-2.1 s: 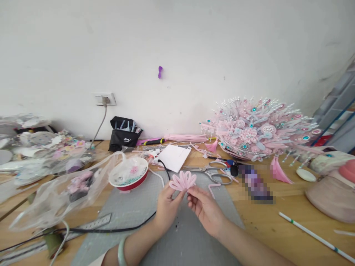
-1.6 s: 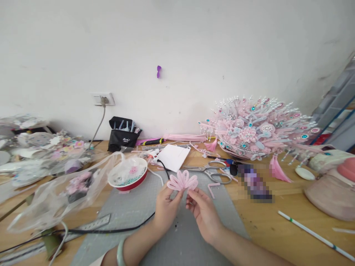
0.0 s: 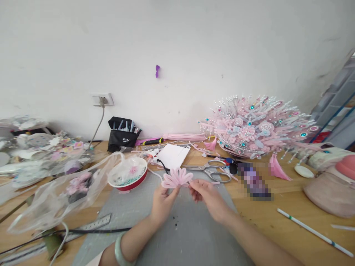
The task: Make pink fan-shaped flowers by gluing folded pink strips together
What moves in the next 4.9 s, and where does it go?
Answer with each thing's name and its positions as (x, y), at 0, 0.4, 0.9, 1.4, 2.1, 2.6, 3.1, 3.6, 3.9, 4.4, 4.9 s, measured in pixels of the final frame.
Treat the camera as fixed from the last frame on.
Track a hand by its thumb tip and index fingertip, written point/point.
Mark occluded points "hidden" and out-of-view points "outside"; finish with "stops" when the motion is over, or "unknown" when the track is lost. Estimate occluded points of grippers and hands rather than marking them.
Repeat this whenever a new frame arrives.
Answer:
bunch of folded pink strips: (177, 179) (173, 175) (180, 181) (182, 186) (184, 190) (181, 185) (177, 183) (183, 186) stops
folded pink strip: (214, 183) (212, 185) (190, 187) hidden hidden hidden hidden hidden hidden hidden hidden
left hand: (178, 185)/(180, 184) (173, 180)/(174, 179) (181, 187)/(182, 185) (184, 192)/(186, 194) (187, 194)/(191, 194) (186, 189)/(187, 191) (180, 186)/(182, 189) (187, 192)/(188, 190) (188, 195)/(189, 199) (186, 192)/(188, 192) (184, 191)/(187, 191)
right hand: (191, 182)/(191, 192) (214, 188)/(214, 192) (189, 199)/(187, 200) (190, 186)/(188, 194) (191, 186)/(192, 196) (189, 190)/(189, 192) (187, 195)/(186, 197) (193, 187)/(190, 191) (192, 186)/(193, 194) (194, 187)/(194, 191) (191, 189)/(190, 192)

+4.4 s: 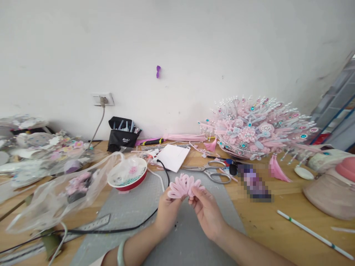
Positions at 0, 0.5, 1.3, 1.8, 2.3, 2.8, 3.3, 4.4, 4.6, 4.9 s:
bunch of folded pink strips: (185, 187) (185, 188) (186, 186) (186, 185) (188, 179) (190, 174) stops
white hot glue gun: (151, 155) (151, 155) (151, 155) (151, 155) (151, 155) (151, 155) (151, 155) (151, 155) (150, 154) (154, 147)
folded pink strip: hidden hidden hidden hidden hidden (181, 187) (188, 184) (191, 218) (192, 215) (189, 203)
folded pink strip: hidden hidden hidden hidden hidden (189, 204) (199, 238) stops
left hand: (186, 193)/(187, 192) (184, 192)/(187, 192) (184, 192)/(189, 194) (186, 193)/(191, 198) (181, 181)/(188, 183) (192, 198)/(188, 209) (189, 190)/(192, 195) (186, 225)/(191, 221) (187, 224)/(193, 220) (185, 214)/(191, 215)
right hand: (194, 188)/(194, 192) (191, 190)/(190, 192) (190, 190)/(189, 191) (191, 188)/(189, 191) (197, 179)/(197, 176) (186, 195)/(183, 193) (189, 188)/(189, 194) (155, 156)/(156, 158) (150, 159)/(152, 159) (155, 148)/(155, 152)

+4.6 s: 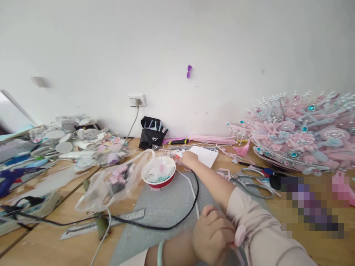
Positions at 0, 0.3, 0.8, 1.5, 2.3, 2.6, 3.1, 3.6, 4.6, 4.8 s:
white hot glue gun: (179, 155) (184, 148) (225, 141) (231, 171) (240, 215) (240, 215) (241, 214) (242, 211) (246, 207) (244, 209)
folded pink strip: (240, 236) (231, 218) (206, 181) (204, 181) (207, 182) stops
left hand: (235, 246)/(242, 242) (229, 231)/(233, 232) (203, 189)/(205, 193) (202, 186)/(204, 193) stops
right hand: (178, 160)/(180, 160) (183, 149)/(184, 154) (218, 149)/(216, 149) unknown

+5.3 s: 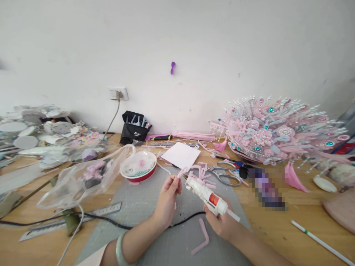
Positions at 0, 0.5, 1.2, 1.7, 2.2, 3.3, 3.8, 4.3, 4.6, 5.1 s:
white hot glue gun: (207, 195) (206, 195) (203, 191) (202, 189) (204, 197) (211, 216) stops
folded pink strip: (182, 172) (182, 173) (180, 172) (160, 165) (175, 170) (177, 172) (177, 172) (177, 172) (177, 172) (174, 171)
folded pink strip: hidden hidden hidden hidden hidden hidden (198, 166) (196, 169) (190, 175) (189, 175)
left hand: (178, 177)/(180, 185) (178, 177)/(180, 186) (178, 177)/(179, 184) (157, 174)/(160, 176) (172, 176)/(174, 183) (177, 179)/(178, 183) (176, 179)/(178, 183) (176, 179)/(177, 182) (177, 179)/(178, 181) (173, 178)/(174, 179)

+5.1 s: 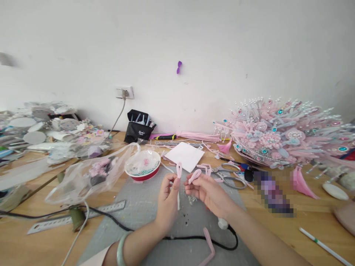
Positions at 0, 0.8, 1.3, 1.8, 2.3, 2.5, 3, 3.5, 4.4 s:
folded pink strip: (179, 171) (181, 173) (182, 175) (182, 175) (183, 175) (184, 176) (182, 177) (186, 181) (184, 184)
folded pink strip: (195, 177) (189, 173) (188, 175) (189, 175) (189, 176) (190, 176) (189, 177) (192, 182) (190, 184)
left hand: (179, 179)/(180, 180) (182, 183)/(183, 184) (183, 184)/(185, 185) (184, 185)/(186, 187) (184, 185)/(187, 186) (185, 184)/(188, 186) (187, 186)/(189, 189) (190, 191)/(190, 195) (180, 176)/(183, 185)
right hand: (191, 181)/(188, 179) (188, 179)/(186, 185) (188, 180)/(187, 185) (188, 180)/(186, 185) (188, 181)/(188, 182) (188, 182)/(189, 185) (189, 185)/(191, 186) (195, 175)/(195, 184) (193, 177)/(192, 184)

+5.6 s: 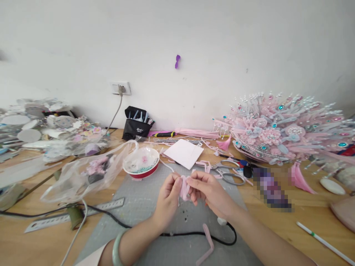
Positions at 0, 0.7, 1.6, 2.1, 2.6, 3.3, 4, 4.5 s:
folded pink strip: (183, 186) (178, 179) (178, 173) (180, 172) stops
folded pink strip: (187, 187) (182, 179) (182, 171) (185, 171) stops
left hand: (183, 178)/(182, 190) (175, 173)/(176, 184) (187, 182)/(185, 178) (186, 181)/(186, 184) stops
right hand: (187, 179)/(191, 187) (183, 185)/(183, 185) (188, 178)/(185, 177) (189, 178)/(189, 181) (189, 179)/(189, 182) (189, 182)/(184, 183) (191, 186)/(182, 184) (190, 187)/(181, 186)

